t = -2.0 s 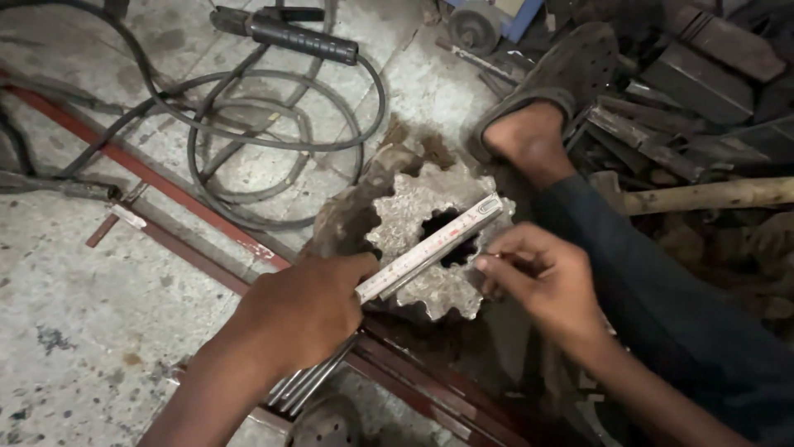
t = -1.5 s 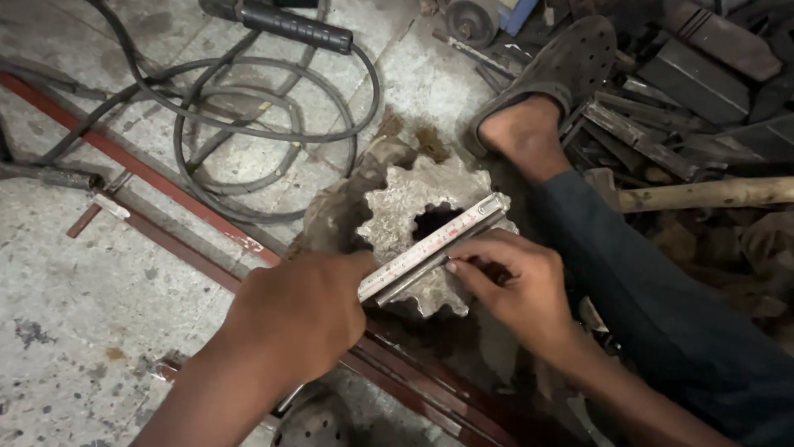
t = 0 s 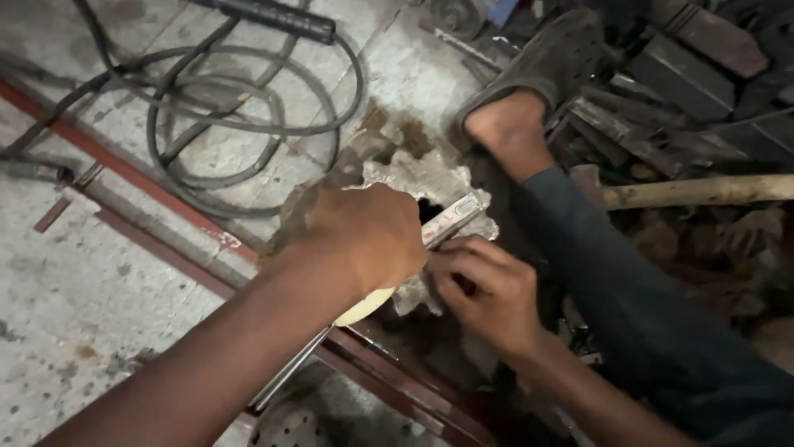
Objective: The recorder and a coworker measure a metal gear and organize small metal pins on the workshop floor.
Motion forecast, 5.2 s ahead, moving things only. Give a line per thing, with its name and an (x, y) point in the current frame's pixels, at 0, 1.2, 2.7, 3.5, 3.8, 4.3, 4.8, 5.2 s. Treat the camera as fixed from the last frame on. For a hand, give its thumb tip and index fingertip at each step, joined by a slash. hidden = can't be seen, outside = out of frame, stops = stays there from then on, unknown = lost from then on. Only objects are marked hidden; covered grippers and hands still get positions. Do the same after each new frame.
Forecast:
blue tape measure with white blade: (437, 227) (431, 334) (405, 271) stops
short steel pin: (454, 228) (431, 262) stops
left hand: (409, 244)/(396, 237) (405, 359)/(390, 361) (368, 316)/(359, 347) (372, 323)/(389, 346) (372, 318)/(391, 341) (375, 324)/(390, 348) (372, 323)/(390, 339) (372, 321)/(391, 339)
right hand: (436, 272)/(432, 257) (443, 324)/(428, 329) (430, 288)/(427, 271) (499, 255)/(494, 242) (460, 268)/(458, 258) (459, 258)/(455, 244) (461, 259)/(447, 243) (458, 258)/(445, 244)

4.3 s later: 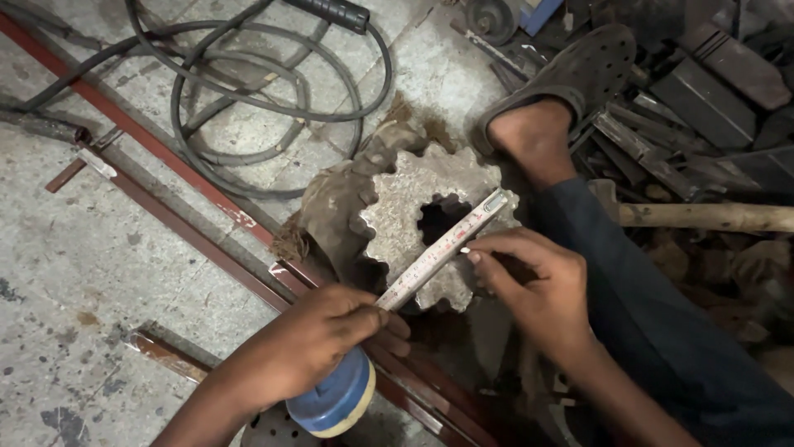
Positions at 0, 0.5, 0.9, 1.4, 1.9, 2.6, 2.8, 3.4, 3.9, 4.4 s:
small white chalk piece: (466, 251) (462, 254) (459, 253) (458, 252) (512, 257) (500, 251) (496, 249) (486, 245) (459, 252) (458, 256)
right hand: (475, 258)/(473, 244) (477, 260)/(466, 242) (474, 258)/(463, 243) (472, 261)/(462, 246) (522, 265)/(513, 252) (486, 269)/(463, 240) (485, 277)/(463, 245) (488, 267)/(456, 251) (470, 258)/(467, 242) (470, 258)/(463, 245)

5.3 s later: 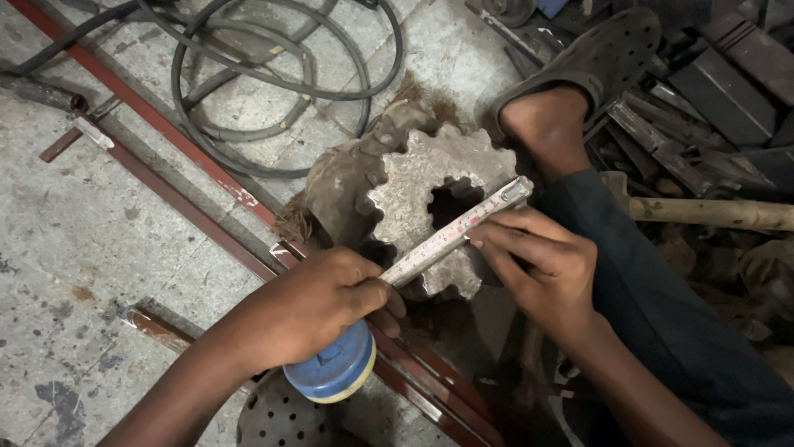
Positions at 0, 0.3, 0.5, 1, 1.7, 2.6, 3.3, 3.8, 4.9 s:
small white chalk piece: (469, 238) (468, 238) (468, 239) (477, 244) (477, 255) (477, 255) (477, 255) (485, 243) (467, 236)
right hand: (481, 241)/(474, 226) (482, 241)/(474, 229) (482, 243)/(473, 229) (492, 244)/(486, 232) (505, 249)/(488, 222) (506, 251)/(473, 224) (513, 260)/(491, 233) (487, 251)/(486, 235) (481, 243)/(472, 224)

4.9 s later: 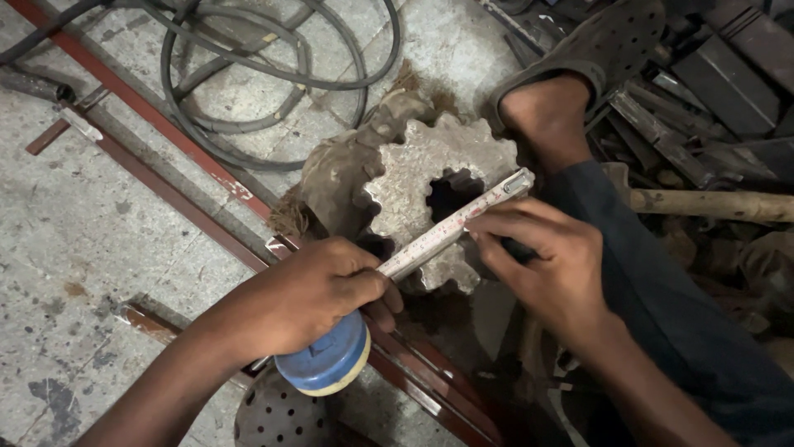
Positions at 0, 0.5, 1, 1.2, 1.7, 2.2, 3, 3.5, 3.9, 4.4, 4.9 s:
blue tape measure with white blade: (429, 238) (432, 238) (429, 237) (431, 237) (430, 237) (432, 236) (433, 238) (409, 243) (356, 347) hidden hidden
short steel pin: (459, 235) (459, 235) (459, 235) (459, 235) (459, 235) (459, 235) (459, 235) (459, 235) (452, 223) (458, 224) (463, 258)
small white chalk piece: (468, 230) (480, 225) (483, 230) (483, 228) (477, 227) (471, 226) (488, 236) (481, 230) (469, 231) (500, 204) (491, 242)
left hand: (392, 283)/(396, 310) (392, 287)/(396, 310) (392, 280)/(395, 309) (391, 281)/(394, 308) (391, 281)/(393, 307) (391, 283)/(393, 309) (391, 282)/(389, 314) (411, 269)/(360, 309) (427, 278)/(357, 312) (389, 283)/(413, 266) (404, 275)/(413, 270)
right hand: (483, 237)/(473, 218) (493, 231)/(482, 213) (494, 231)/(485, 219) (491, 231)/(482, 219) (502, 244)/(476, 229) (486, 230)/(479, 216) (498, 241)/(487, 224) (493, 234)/(481, 216) (482, 234)/(472, 219) (514, 211)/(510, 199) (501, 246)/(493, 230)

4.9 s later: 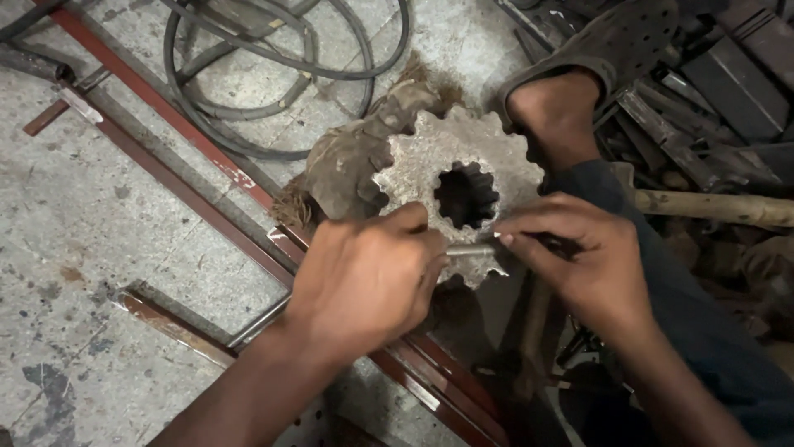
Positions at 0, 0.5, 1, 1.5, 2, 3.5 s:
short steel pin: (469, 250) (472, 246) (474, 245) (475, 244) (478, 244) (486, 238)
small white chalk piece: (498, 235) (490, 241) (489, 240) (489, 238) (492, 239) (507, 184)
left hand: (409, 265)/(417, 260) (411, 267)/(426, 261) (388, 268)/(418, 257) (390, 268)/(412, 257) (405, 264)/(411, 264) (425, 269)/(422, 269)
right hand: (507, 239)/(500, 222) (501, 246)/(495, 230) (499, 244)/(493, 230) (499, 243)/(493, 226) (503, 242)/(497, 229) (523, 183)/(522, 165)

